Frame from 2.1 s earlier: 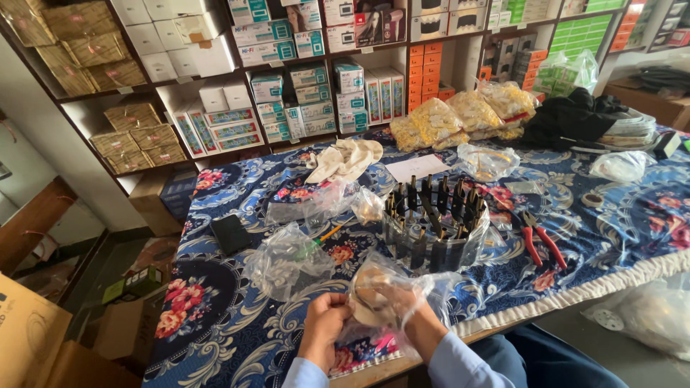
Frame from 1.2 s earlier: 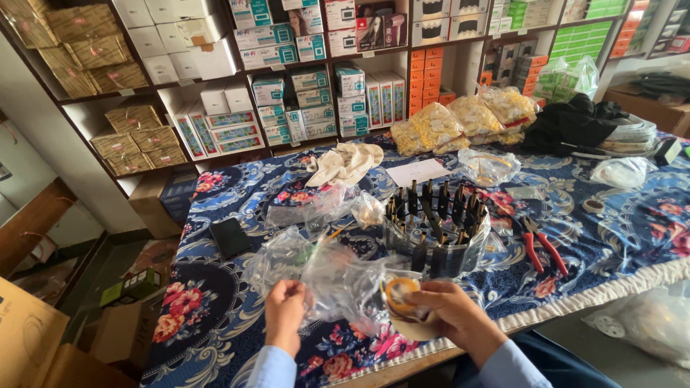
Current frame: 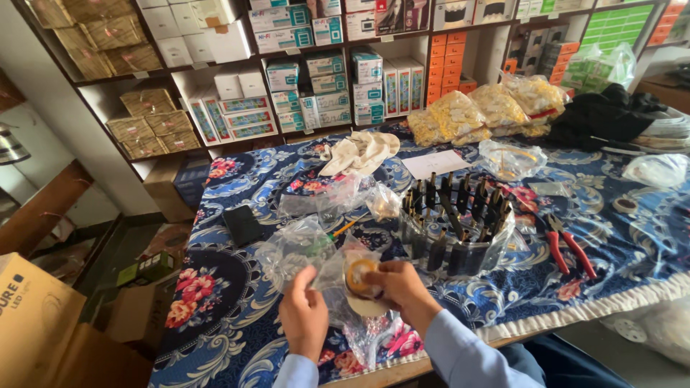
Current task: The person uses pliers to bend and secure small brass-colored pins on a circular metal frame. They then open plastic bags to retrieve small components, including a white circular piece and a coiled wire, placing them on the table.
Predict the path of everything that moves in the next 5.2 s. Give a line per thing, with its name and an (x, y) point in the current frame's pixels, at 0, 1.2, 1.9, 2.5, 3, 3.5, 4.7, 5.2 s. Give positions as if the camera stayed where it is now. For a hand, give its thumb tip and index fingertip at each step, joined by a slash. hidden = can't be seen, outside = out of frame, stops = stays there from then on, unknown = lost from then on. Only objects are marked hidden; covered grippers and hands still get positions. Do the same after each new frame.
white round disc with wire: (367, 302) (373, 290) (403, 253) (406, 245) (414, 254) (391, 284) stops
gold ring with white driver box: (362, 276) (357, 281) (335, 282) (359, 282) (360, 258) (340, 284) hidden hidden
small clear plastic bag: (383, 202) (383, 202) (383, 202) (383, 202) (383, 202) (383, 202) (384, 186) (372, 195)
left hand: (316, 290)/(314, 269) (354, 282)/(348, 283) (322, 271)/(322, 277) (365, 282)/(352, 259) (372, 259)/(357, 246) (342, 274)/(322, 267) (389, 196)/(397, 181) (359, 185)/(355, 184)
right hand: (366, 274)/(368, 273) (383, 277)/(378, 268) (413, 258)/(413, 239) (423, 244)/(419, 225) (432, 250)/(431, 237) (406, 276)/(408, 263) unknown

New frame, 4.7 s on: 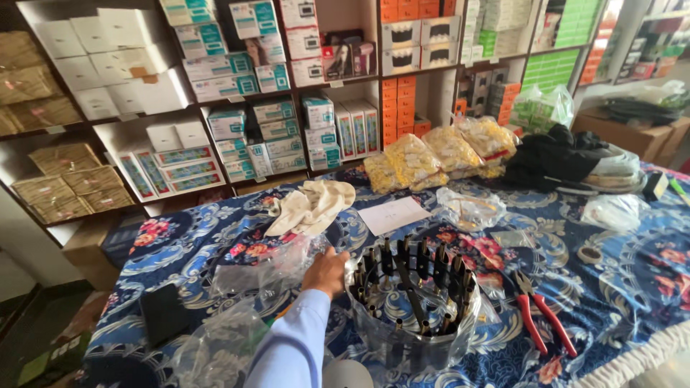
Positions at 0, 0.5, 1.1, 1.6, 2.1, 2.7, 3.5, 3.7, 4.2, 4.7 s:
small clear plastic bag: (334, 259) (320, 274) (292, 281) outside outside outside outside outside outside outside
brass cup with chain: hidden (323, 277) (300, 282) outside outside outside outside outside hidden hidden
left hand: (341, 268)/(350, 248) (305, 260)/(300, 258) (269, 289)/(266, 286) outside outside outside outside outside outside outside

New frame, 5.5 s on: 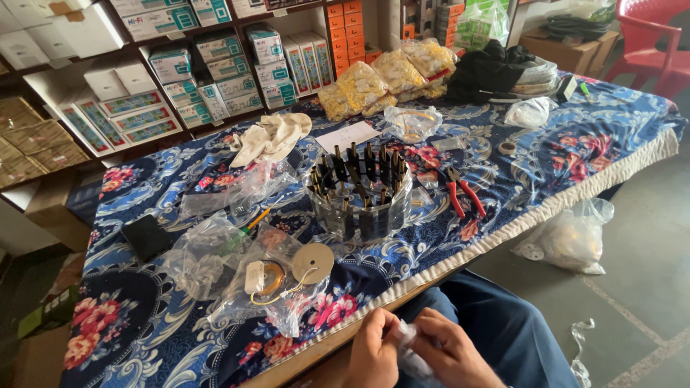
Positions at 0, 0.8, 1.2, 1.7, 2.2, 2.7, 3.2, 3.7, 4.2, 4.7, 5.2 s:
small clear plastic bag: (412, 350) (412, 343) (412, 343) (420, 322) (435, 313) (431, 312) (428, 312) (438, 325) stops
brass cup with chain: hidden hidden hidden (419, 334) (436, 324) (431, 318) (429, 318) (435, 324) (434, 323) (436, 330) (438, 334)
left hand: (400, 324)/(395, 327) (403, 328)/(403, 324) (400, 327)/(396, 329) (412, 296)/(411, 300) (422, 289)/(419, 295) (417, 291)/(416, 293) (414, 289)/(415, 291) (434, 301)/(423, 297) (427, 301)/(417, 307) (426, 308)/(419, 308) (425, 304)/(424, 311)
right hand: (412, 344)/(415, 342) (420, 335)/(409, 326) (416, 337)/(412, 335) (421, 305)/(415, 307) (443, 288)/(444, 294) (448, 292)/(448, 291) (449, 297)/(446, 289) (452, 301)/(439, 289) (454, 294)/(449, 292) (452, 298)/(445, 284) (436, 308)/(439, 285)

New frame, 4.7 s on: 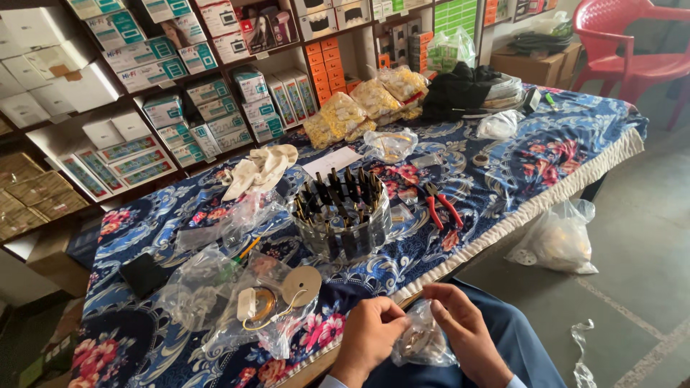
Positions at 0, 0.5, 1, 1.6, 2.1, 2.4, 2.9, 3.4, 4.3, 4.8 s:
small clear plastic bag: (422, 336) (420, 337) (429, 333) (432, 340) (433, 342) (425, 336) (422, 307) (424, 308) (404, 310) (381, 297)
brass cup with chain: (420, 341) (422, 344) (425, 333) (434, 342) (436, 342) (427, 338) (411, 303) (412, 300) (418, 318) (444, 306)
left hand: (409, 320)/(403, 321) (407, 316)/(407, 322) (403, 315)/(395, 316) (420, 315)/(415, 318) (418, 308)/(416, 314) (403, 312)/(399, 316) (385, 298)/(391, 282) (386, 301)/(395, 291) (375, 301)/(384, 300) (344, 292)/(352, 294)
right hand: (433, 308)/(426, 295) (419, 319)/(421, 296) (448, 320)/(438, 289) (447, 344)/(435, 331) (449, 352)/(437, 336) (441, 357)/(436, 340) (435, 329)/(433, 308) (415, 333)/(427, 282) (420, 349)/(418, 296) (435, 344)/(440, 274)

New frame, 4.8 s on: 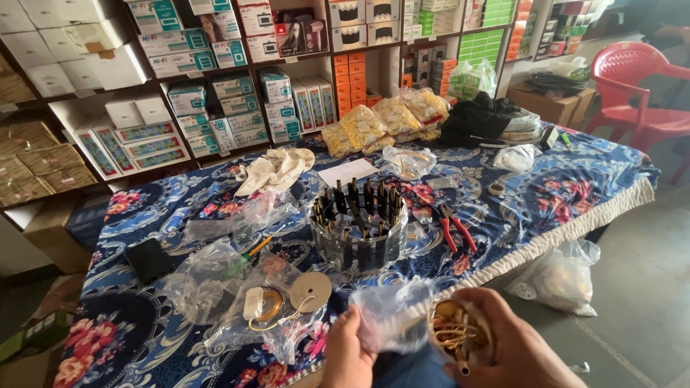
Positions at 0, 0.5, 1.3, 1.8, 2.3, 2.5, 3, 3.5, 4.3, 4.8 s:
small clear plastic bag: (390, 315) (263, 246) (248, 233) (234, 249) (239, 255) stops
brass cup with chain: (460, 332) (443, 322) (360, 327) (357, 334) (345, 335) (347, 333) (347, 345) (349, 349) (359, 348) (343, 350)
left hand: (352, 305)/(360, 308) (238, 264)/(232, 260) (238, 276)/(250, 248) (230, 280)/(247, 256) (353, 363)/(329, 316) (350, 359)/(332, 326) (339, 355)/(335, 339) (333, 337)/(327, 329) (351, 362)/(346, 348) (299, 330)/(296, 322)
right hand: (449, 370)/(457, 299) (436, 353)/(445, 289) (354, 359)/(361, 293) (348, 363)/(358, 299) (347, 366)/(349, 299) (347, 365)/(352, 296) (342, 377)/(348, 309) (343, 379)/(352, 310) (346, 372)/(359, 317) (338, 377)/(353, 315)

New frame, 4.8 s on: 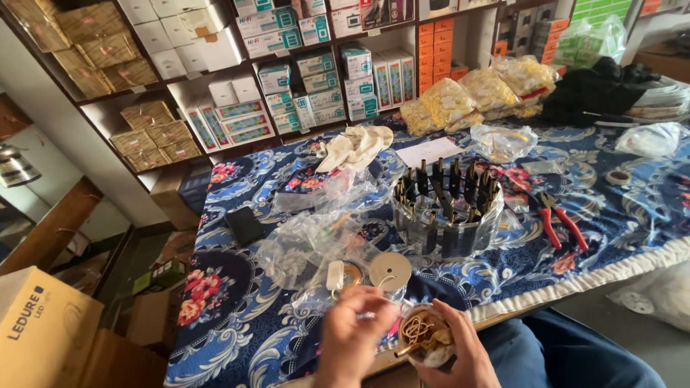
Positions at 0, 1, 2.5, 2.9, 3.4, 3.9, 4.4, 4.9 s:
brass cup with chain: (427, 335) (430, 337) (439, 341) (438, 340) (416, 333) (411, 342) (411, 345) (416, 348)
coiled yellow wire: hidden (420, 321) (435, 317) (434, 321) (358, 282) (260, 274) (277, 271) (275, 282)
left hand: (388, 309)/(384, 300) (426, 354)/(425, 337) (424, 305)/(420, 302) (424, 310)/(420, 301) (323, 266)/(325, 260) (246, 254)/(246, 258) (295, 272)/(280, 262) (410, 359)/(407, 337)
right hand: (420, 361)/(440, 302) (419, 362)/(434, 307) (422, 362)/(429, 311) (419, 360)/(426, 315) (404, 361)/(413, 303) (400, 370)/(423, 298) (401, 375)/(427, 300) outside/(426, 308)

